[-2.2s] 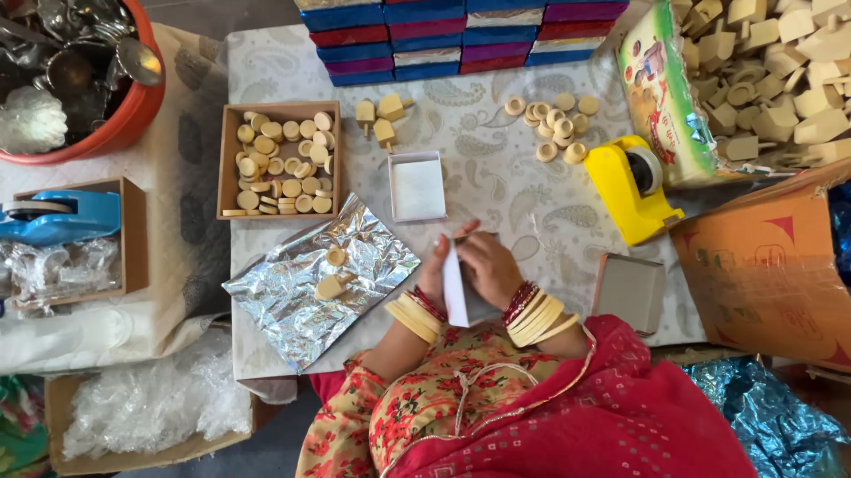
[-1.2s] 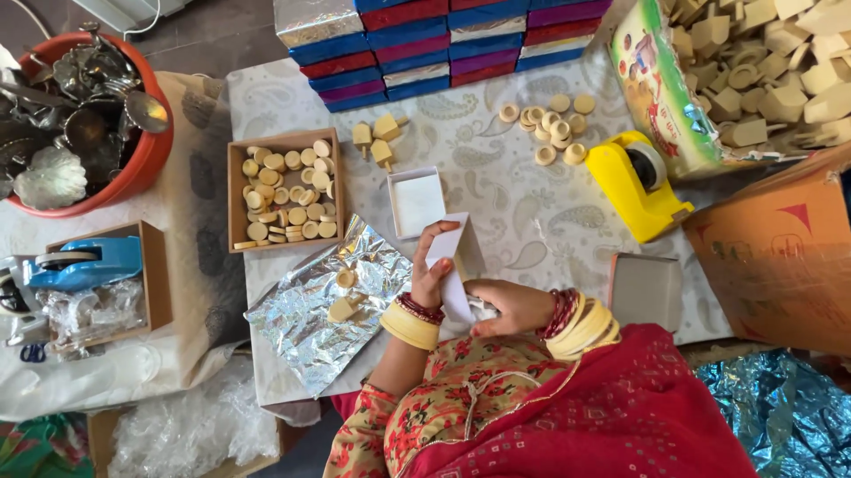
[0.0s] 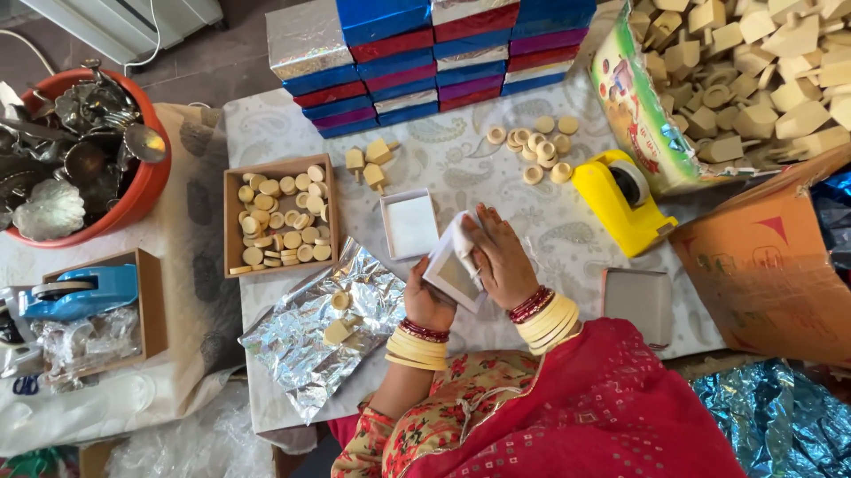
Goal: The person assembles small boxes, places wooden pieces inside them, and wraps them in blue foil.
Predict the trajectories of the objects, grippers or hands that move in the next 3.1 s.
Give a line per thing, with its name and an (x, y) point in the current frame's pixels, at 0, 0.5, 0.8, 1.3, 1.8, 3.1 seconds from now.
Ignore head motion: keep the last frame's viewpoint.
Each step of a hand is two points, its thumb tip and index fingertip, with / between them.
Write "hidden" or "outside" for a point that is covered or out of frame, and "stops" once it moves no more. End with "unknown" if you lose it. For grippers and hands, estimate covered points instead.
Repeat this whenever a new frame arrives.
white box tray: (455, 266) (471, 234) (479, 248) (464, 298) (500, 290) (485, 246)
white wiping cloth: (463, 242) (440, 272) (494, 197) (450, 262) (513, 243) (580, 304)
left hand: (421, 259)/(438, 246) (425, 262)/(453, 244) (466, 279)/(473, 288) (480, 323)/(485, 286) (492, 326)/(505, 310) (485, 282)/(478, 261)
right hand: (473, 248)/(467, 214) (448, 270)/(429, 249) (487, 192)/(473, 193) (465, 249)/(461, 240) (522, 232)/(507, 231) outside

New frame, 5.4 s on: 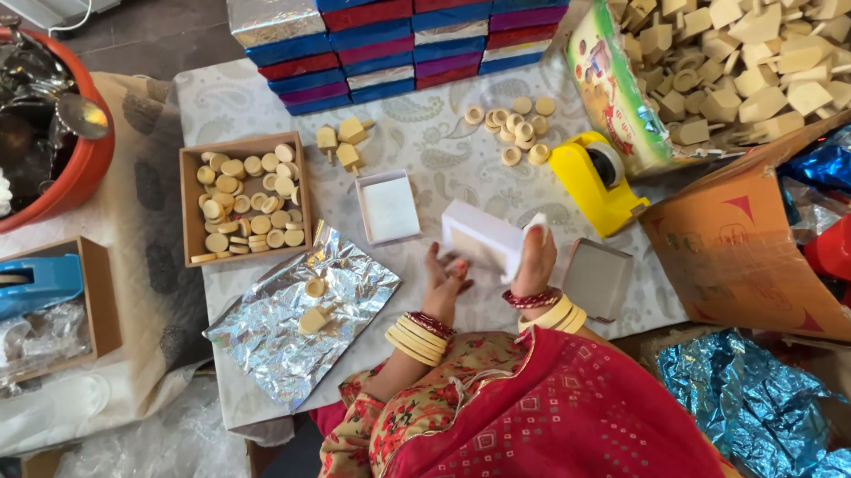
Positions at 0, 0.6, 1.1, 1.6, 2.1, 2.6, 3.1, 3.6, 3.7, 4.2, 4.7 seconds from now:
white box tray: (481, 240) (449, 264) (470, 272) (488, 246) (497, 219) stops
white wiping cloth: (532, 228) (472, 254) (508, 246) (536, 240) (558, 235) (547, 246) stops
round wooden disc: hidden hidden hidden hidden hidden hidden hidden (538, 129) (532, 134) (477, 213) (468, 206)
left hand: (456, 263)/(440, 242) (397, 251)/(446, 231) (453, 257)/(476, 251) (500, 254)/(487, 203) (474, 200)/(471, 181) (445, 226)/(422, 202) (439, 233)/(432, 214) (434, 229)/(428, 211) (434, 230)/(428, 212) (430, 231)/(425, 214) (427, 229)/(425, 217)
right hand: (519, 242)/(524, 232) (466, 266)/(460, 232) (471, 262)/(464, 250) (480, 259)/(474, 242) (566, 241)/(563, 230) (531, 142)/(534, 106) (528, 132)/(530, 104) (534, 143)/(533, 116) (527, 153)/(529, 125) (482, 224)/(473, 194) (483, 229)/(481, 218)

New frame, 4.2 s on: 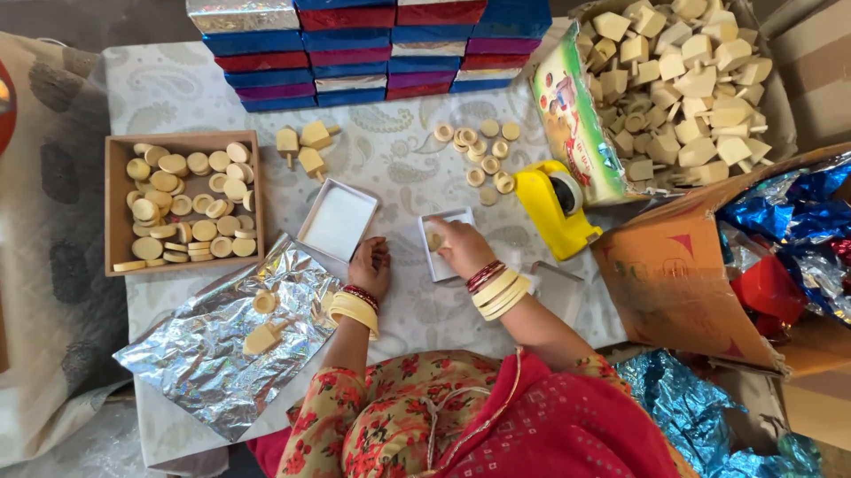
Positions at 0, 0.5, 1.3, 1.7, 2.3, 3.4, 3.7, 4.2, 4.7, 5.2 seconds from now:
round wooden disc: hidden (453, 243) (429, 261) (429, 261) (429, 261) (429, 261) (443, 264) (458, 268) (471, 261) (471, 261)
right hand: (442, 253)/(434, 221) (443, 258)/(441, 246) (453, 248)/(448, 240) (454, 264)/(453, 261) (427, 241)/(428, 223) (469, 224)/(472, 204) (461, 267)/(449, 254) (466, 263)/(455, 260) (498, 230)/(493, 218) (650, 150)/(693, 127)

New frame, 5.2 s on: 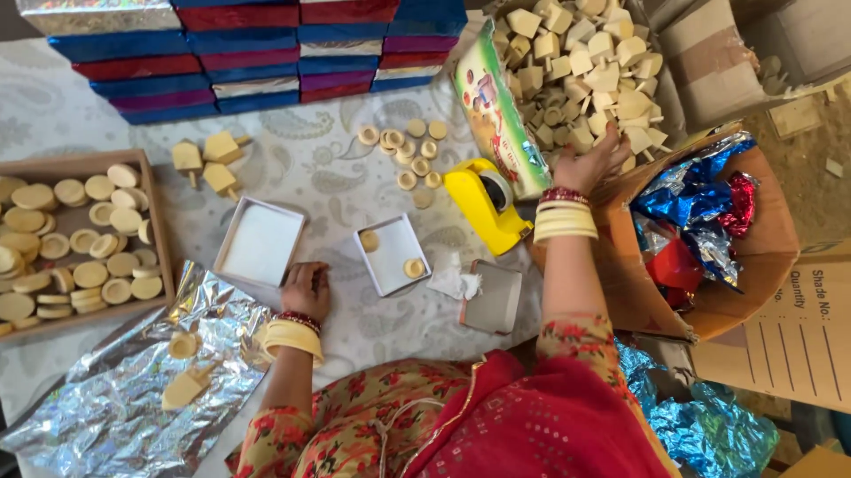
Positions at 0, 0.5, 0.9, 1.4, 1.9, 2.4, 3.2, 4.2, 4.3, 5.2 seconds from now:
wooden spinning top: (223, 146) (223, 146) (223, 146) (223, 146) (228, 136) (358, 214) (397, 267) stops
wooden spinning top: (187, 157) (187, 157) (187, 157) (187, 157) (187, 138) (329, 200) (341, 296) (342, 293) (342, 292) (398, 250)
wooden spinning top: (221, 179) (221, 179) (221, 179) (221, 179) hidden hidden (348, 329) (352, 324) (353, 326) (347, 329)
left hand: (321, 275)/(323, 266) (319, 279)/(322, 271) (324, 282)/(325, 272) (262, 204)/(241, 190) (237, 156)/(214, 126) (350, 229)/(349, 198) (359, 323)/(351, 300) (361, 321)/(351, 299) (359, 321)/(351, 299) (360, 323)/(337, 302)
right hand: (570, 148)/(605, 124) (579, 148)/(594, 136) (579, 159)/(593, 159) (513, 150)/(529, 138) (510, 167)/(537, 141) (488, 180)/(511, 156) (404, 273)/(387, 257) (423, 265)/(399, 251) (422, 263)/(400, 248) (415, 253)/(396, 241)

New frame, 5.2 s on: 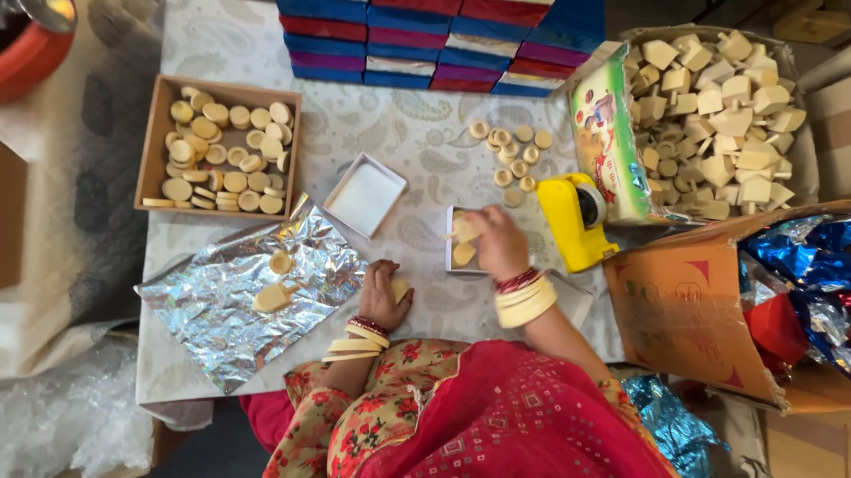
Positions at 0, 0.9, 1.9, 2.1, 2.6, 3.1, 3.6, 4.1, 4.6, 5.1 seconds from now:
second white box half: (366, 195) (366, 195) (363, 193) (414, 192) (483, 237) (532, 219) (570, 244) (560, 256) stops
orange printed box lid with grey inside: (569, 297) (569, 297) (569, 297) (569, 297) (569, 297) (569, 297) (569, 297) (559, 302) (532, 256) (458, 242)
wooden spinning top: (398, 287) (400, 281) (416, 284) (416, 284) (416, 284) (416, 284) hidden hidden hidden hidden
left hand: (410, 291)/(394, 264) (407, 288)/(401, 267) (359, 225)/(364, 221) (389, 228)/(388, 207) (446, 266)/(437, 245) (388, 268)/(376, 247) (438, 279)/(444, 254) (436, 268)/(441, 261) (422, 279)/(424, 272) (425, 258)/(413, 227)
right hand: (479, 237)/(464, 219) (507, 215)/(501, 197) (456, 302)/(450, 295) (459, 286)/(471, 253) (490, 258)/(499, 241) (522, 252)/(546, 226) (545, 278)/(551, 254) (518, 319)/(535, 323) (532, 307)/(531, 293) (476, 278)/(474, 275)

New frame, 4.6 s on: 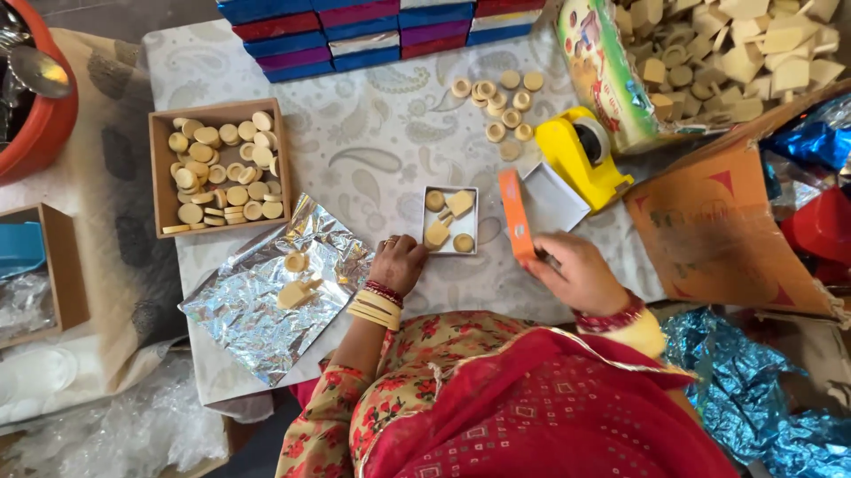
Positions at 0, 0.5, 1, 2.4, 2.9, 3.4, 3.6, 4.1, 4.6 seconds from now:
white wiping cloth: (528, 244) (528, 244) (528, 244) (517, 237) (450, 198) (470, 217) (444, 197) (465, 198) (456, 249)
orange printed box lid with grey inside: (516, 215) (453, 215) (468, 201) (448, 226) stops
left hand: (425, 257)/(426, 250) (425, 236)/(409, 208) (438, 241)/(426, 222) (445, 266)/(416, 224) (431, 264)/(419, 230) stops
right hand: (525, 267)/(522, 253) (478, 247)/(475, 244) (478, 259)/(505, 224) (519, 256)/(511, 236) (456, 220)/(451, 207) (473, 237)/(464, 238) (450, 216)/(437, 212) (474, 214)/(459, 215) (471, 261)/(456, 263)

